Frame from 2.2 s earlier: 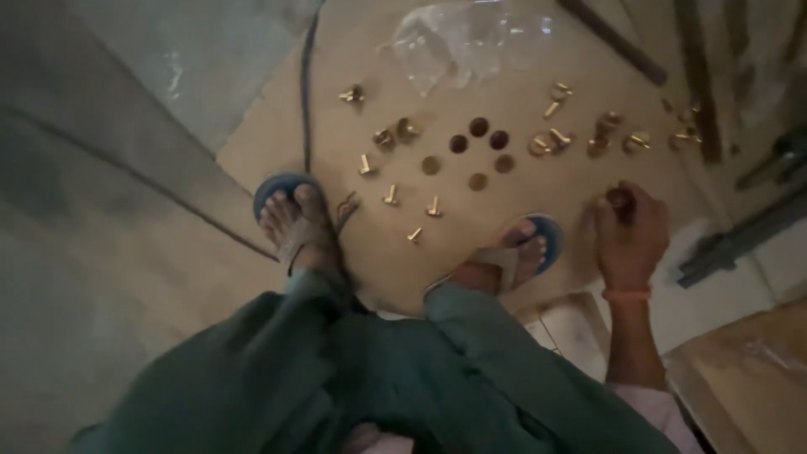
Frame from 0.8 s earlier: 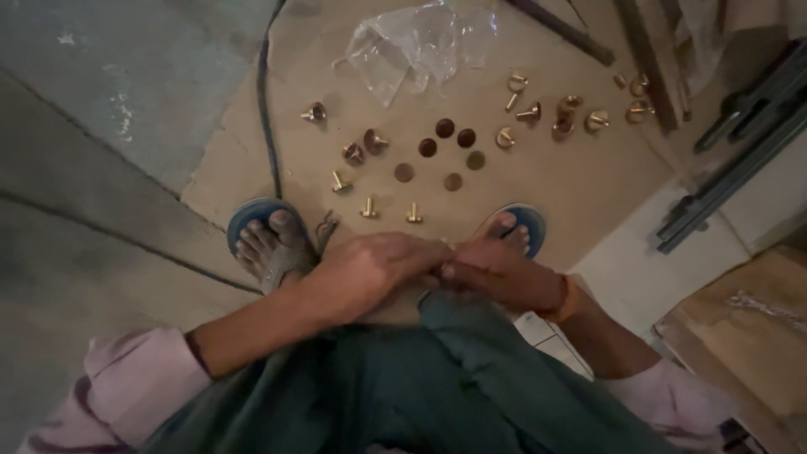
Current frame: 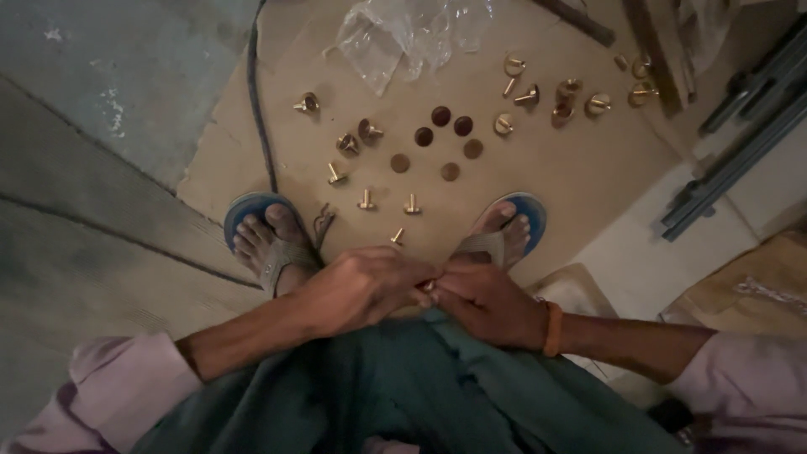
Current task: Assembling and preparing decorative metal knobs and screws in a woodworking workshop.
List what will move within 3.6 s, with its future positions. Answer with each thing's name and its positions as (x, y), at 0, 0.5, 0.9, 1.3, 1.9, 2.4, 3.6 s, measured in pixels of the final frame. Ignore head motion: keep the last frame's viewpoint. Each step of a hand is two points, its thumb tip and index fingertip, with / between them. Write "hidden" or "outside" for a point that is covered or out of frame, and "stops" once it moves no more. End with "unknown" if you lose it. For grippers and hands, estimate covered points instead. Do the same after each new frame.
brass knob with brown cap: (427, 286) (418, 234) (493, 158) (536, 151) stops
brass knob with brown cap: (369, 130) (369, 130) (354, 128) hidden hidden hidden (442, 237)
left hand: (413, 304)/(433, 274) (419, 249)/(422, 233) (365, 150)/(365, 110) (393, 190)/(408, 154) (409, 265)/(435, 237) (409, 287)/(448, 259) (437, 246)/(434, 220)
right hand: (438, 297)/(443, 302) (439, 250)/(431, 243) (494, 173)/(498, 162) (474, 189)/(476, 166) (450, 252)/(446, 269) (452, 280)/(439, 283) (452, 248)/(441, 235)

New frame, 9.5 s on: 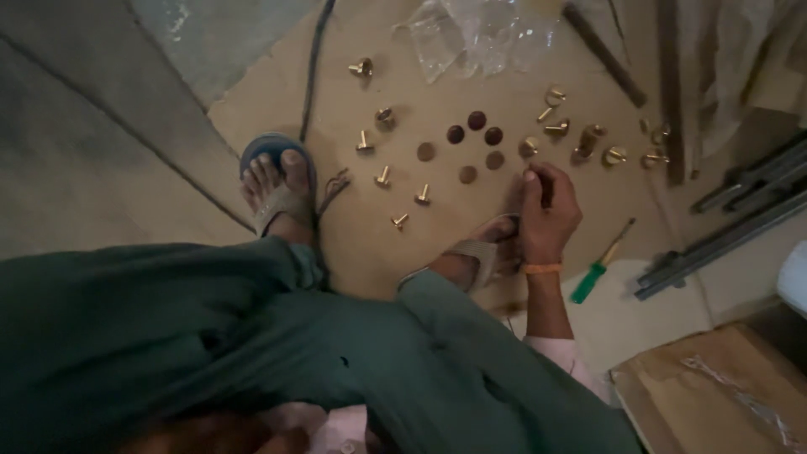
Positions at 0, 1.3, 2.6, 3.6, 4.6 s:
brass knob with threaded stem: (422, 195) (419, 201) (407, 173) (446, 187) (449, 192)
round brown cap: (426, 151) (426, 151) hidden (437, 179) (435, 183)
left hand: (45, 244)/(67, 230) (294, 235)/(302, 222) (380, 164)/(409, 162) (415, 184)/(446, 159) (417, 190)/(445, 165)
right hand: (534, 174)/(540, 167) (416, 207)/(418, 197) (422, 177)/(426, 156) (445, 197)/(456, 173) (440, 197)/(455, 175)

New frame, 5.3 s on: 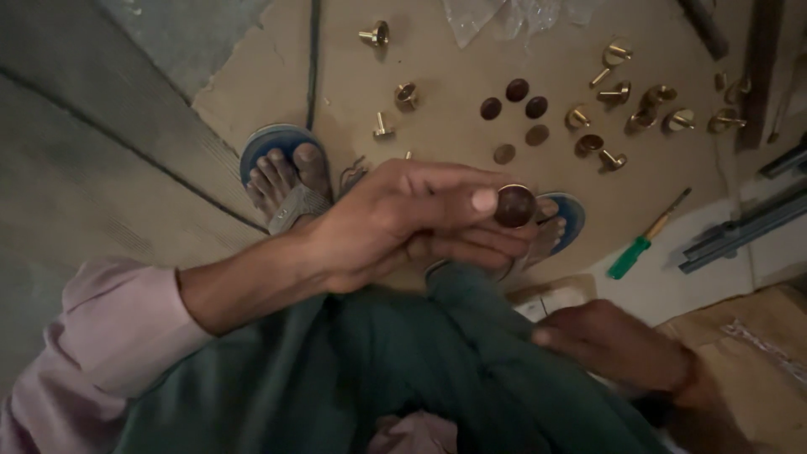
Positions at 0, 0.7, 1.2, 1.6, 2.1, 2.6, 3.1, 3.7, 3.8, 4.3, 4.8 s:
brass knob with threaded stem: (513, 206) (529, 233) (536, 239) (532, 248) (528, 256) (529, 255) (533, 246) (538, 234) (538, 236) (536, 244) (528, 245)
round brown cap: (513, 207) (530, 241) (537, 247) hidden hidden hidden hidden (542, 242) (544, 242) (543, 251) (533, 254)
left hand: (476, 198)/(523, 187) (501, 249)/(543, 214) (495, 262)/(548, 220) (502, 269)/(544, 227) (492, 272)/(536, 238) (498, 269)/(537, 238) (501, 248)/(534, 219) (489, 265)/(541, 214) (488, 265)/(540, 216) (493, 273)/(533, 229) (494, 265)/(530, 226)
right hand: (538, 328)/(536, 335) (530, 250)/(552, 199) (534, 251)/(560, 201) (532, 261)/(559, 202) (533, 270)/(547, 209) (539, 266)/(551, 209) (530, 247)/(547, 194) (561, 244)/(552, 189) (566, 242)/(546, 189) (549, 256)/(553, 200) (519, 266)/(546, 198)

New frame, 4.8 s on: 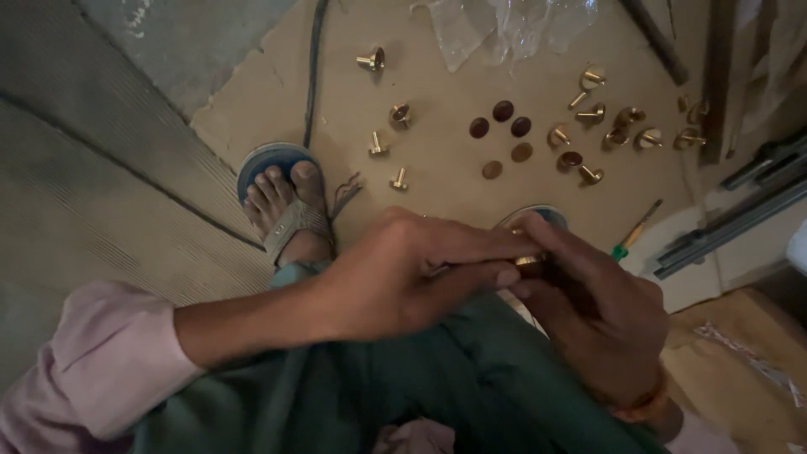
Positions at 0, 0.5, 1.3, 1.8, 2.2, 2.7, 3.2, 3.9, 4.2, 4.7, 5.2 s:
brass knob with threaded stem: (528, 261) (523, 245) (531, 254) (532, 255) (527, 260) (528, 263) (532, 251) (531, 241) (568, 244) (570, 237) (558, 239)
round brown cap: (531, 269) (531, 253) hidden hidden hidden (520, 267) (522, 255) (521, 248) (570, 253) (572, 247) (558, 239)
left hand: (498, 281)/(531, 243) (503, 267)/(517, 222) (504, 271)/(507, 237) (507, 268)/(518, 218) (514, 272)/(538, 225) (538, 312)/(576, 236) (551, 296)/(575, 244) (559, 285)/(584, 222) (528, 280)/(559, 210) (533, 255)/(569, 210) (527, 226)/(569, 214)
right hand: (518, 280)/(543, 216) (522, 267)/(539, 221) (538, 274)/(550, 244) (537, 275)/(542, 240) (536, 278)/(544, 248) (555, 269)/(560, 251) (561, 262)/(568, 239) (562, 247)/(567, 226) (600, 252)/(582, 220) (599, 263)/(595, 227) (585, 276)/(589, 217)

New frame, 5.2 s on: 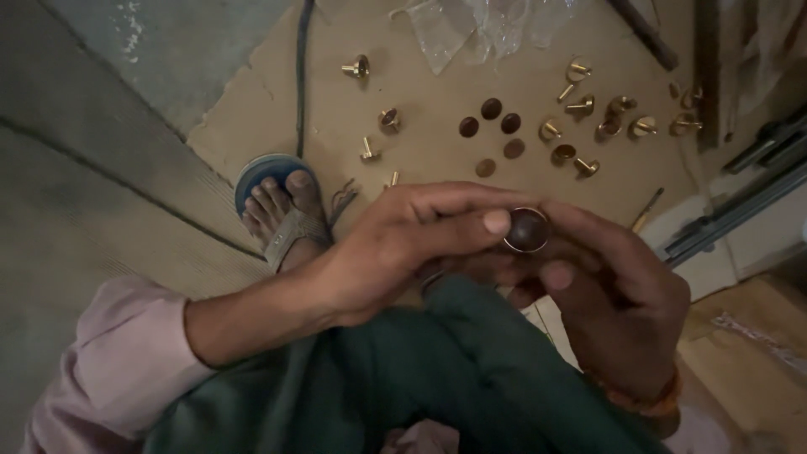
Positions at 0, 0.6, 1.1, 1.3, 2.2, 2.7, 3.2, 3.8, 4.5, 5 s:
brass knob with threaded stem: (526, 230) (528, 232) (531, 238) (528, 246) (523, 242) (521, 238) (532, 238) (537, 248) (537, 244) (501, 203)
round brown cap: (526, 230) (524, 236) (531, 248) (528, 254) (517, 246) (521, 246) (525, 245) (536, 257) hidden hidden
left hand: (489, 217)/(535, 204) (486, 228)/(534, 209) (496, 247)/(519, 214) (497, 248)/(529, 193) (506, 281)/(551, 207) (539, 279)/(564, 213) (549, 281)/(562, 218) (505, 261)/(547, 210) (538, 290)/(573, 209) (516, 235)/(533, 181)
right hand: (557, 265)/(558, 206) (544, 274)/(563, 215) (538, 254)/(559, 213) (537, 260)/(547, 220) (532, 257)/(537, 228) (552, 241)/(554, 225) (562, 241)/(566, 226) (533, 269)/(553, 228) (539, 249)/(545, 223) (499, 223)/(509, 191)

